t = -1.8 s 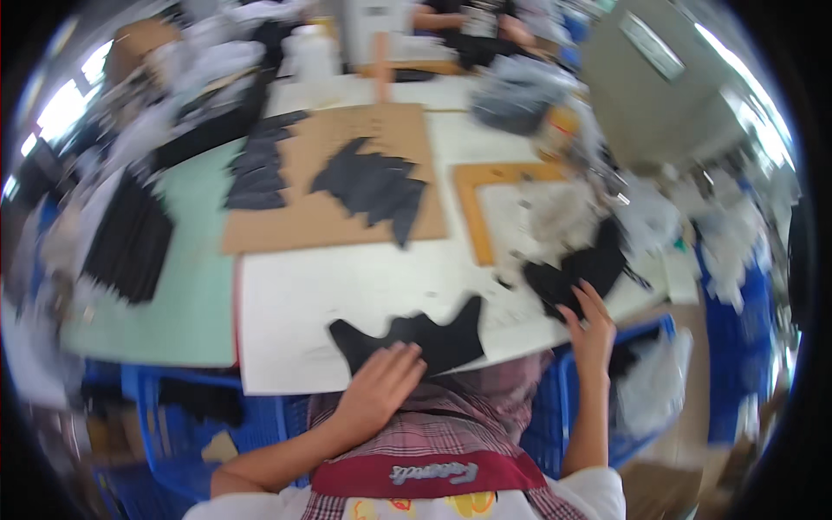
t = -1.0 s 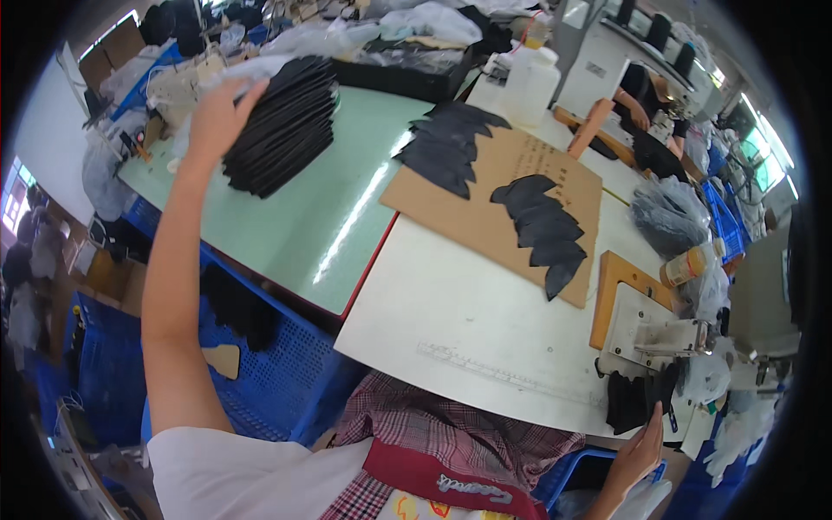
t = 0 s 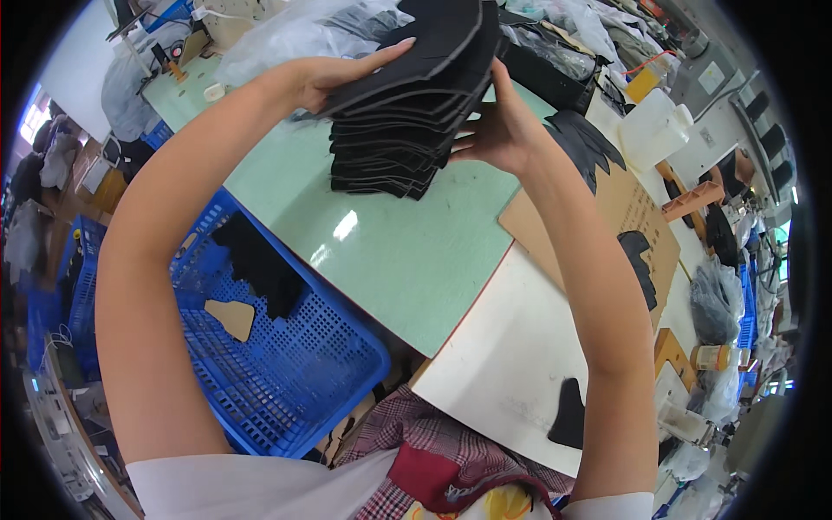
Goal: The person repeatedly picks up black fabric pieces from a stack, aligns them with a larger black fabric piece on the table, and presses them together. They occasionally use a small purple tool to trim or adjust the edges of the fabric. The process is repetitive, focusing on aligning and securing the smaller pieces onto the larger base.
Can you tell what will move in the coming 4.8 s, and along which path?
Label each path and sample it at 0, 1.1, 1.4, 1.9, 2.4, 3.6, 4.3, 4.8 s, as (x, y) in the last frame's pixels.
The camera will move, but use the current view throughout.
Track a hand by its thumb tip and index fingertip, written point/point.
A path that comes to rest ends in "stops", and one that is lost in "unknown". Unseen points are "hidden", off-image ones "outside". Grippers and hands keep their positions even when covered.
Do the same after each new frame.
tall stack of black fabric pieces: (406, 104) (277, 386) (255, 358) (343, 347) (338, 348) (343, 358) (356, 360) (356, 360)
left hand: (410, 49)/(412, 97) (235, 285)/(281, 268) (237, 356)/(265, 348) (331, 336)/(323, 332) (335, 318)/(292, 327) (317, 316)/(295, 319) (296, 292)/(268, 297) (328, 307)/(281, 314)
right hand: (494, 50)/(444, 94) (333, 276)/(328, 244) (265, 343)/(293, 317) (344, 307)/(360, 322) (348, 337)/(353, 310) (384, 402)/(384, 380) (408, 411)/(407, 396) (406, 416)/(403, 401)

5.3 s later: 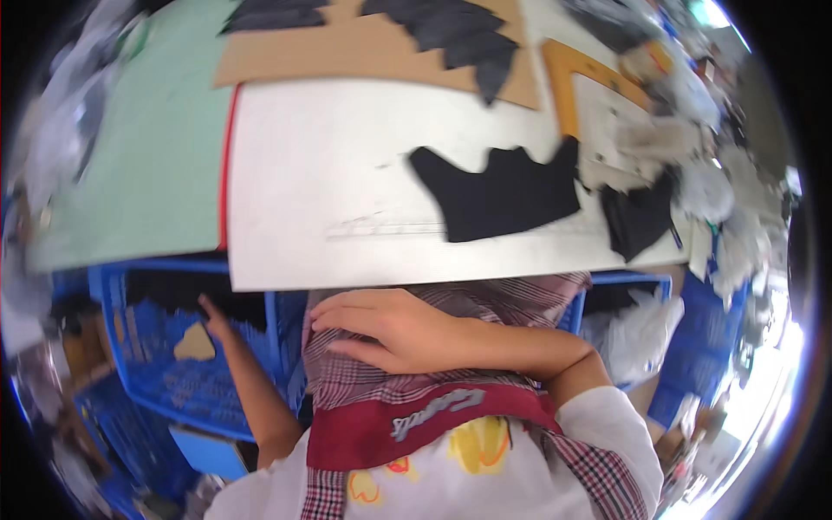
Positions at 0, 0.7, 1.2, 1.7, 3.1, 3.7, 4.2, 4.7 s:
large black winged fabric piece: (504, 195) (464, 189) (465, 187) (445, 202) stops
left hand: (202, 291)/(208, 300) (430, 248)/(442, 194) (440, 242)/(449, 198) (372, 208)/(372, 165) (375, 66)/(367, 23) (368, 54)/(363, 29) stops
right hand: (345, 340)/(330, 316) (533, 237)/(549, 215) (616, 227)/(628, 219) (438, 78)/(445, 62) (398, 23)/(407, 26) (393, 25)/(405, 24) (389, 49)/(395, 38) (432, 2)/(432, 7)

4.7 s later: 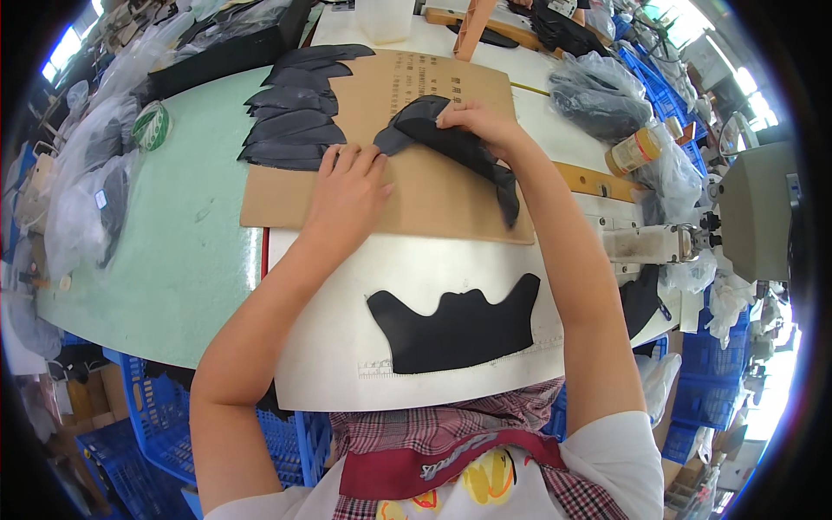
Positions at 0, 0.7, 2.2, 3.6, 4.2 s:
fanned bunch of dark grey leaf-shaped pieces: (455, 146) (451, 164) (454, 176) stops
small black leaf-shaped piece: (426, 117) (418, 126) (521, 112) hidden hidden
left hand: (382, 186)/(382, 157) (358, 152)/(354, 144) (419, 170)/(398, 153) (420, 355)/(404, 354) (414, 348)/(402, 337)
right hand: (436, 125)/(436, 127) (427, 134)/(424, 134) (556, 95)/(563, 97) (513, 338)/(522, 335) (508, 337)/(518, 336)

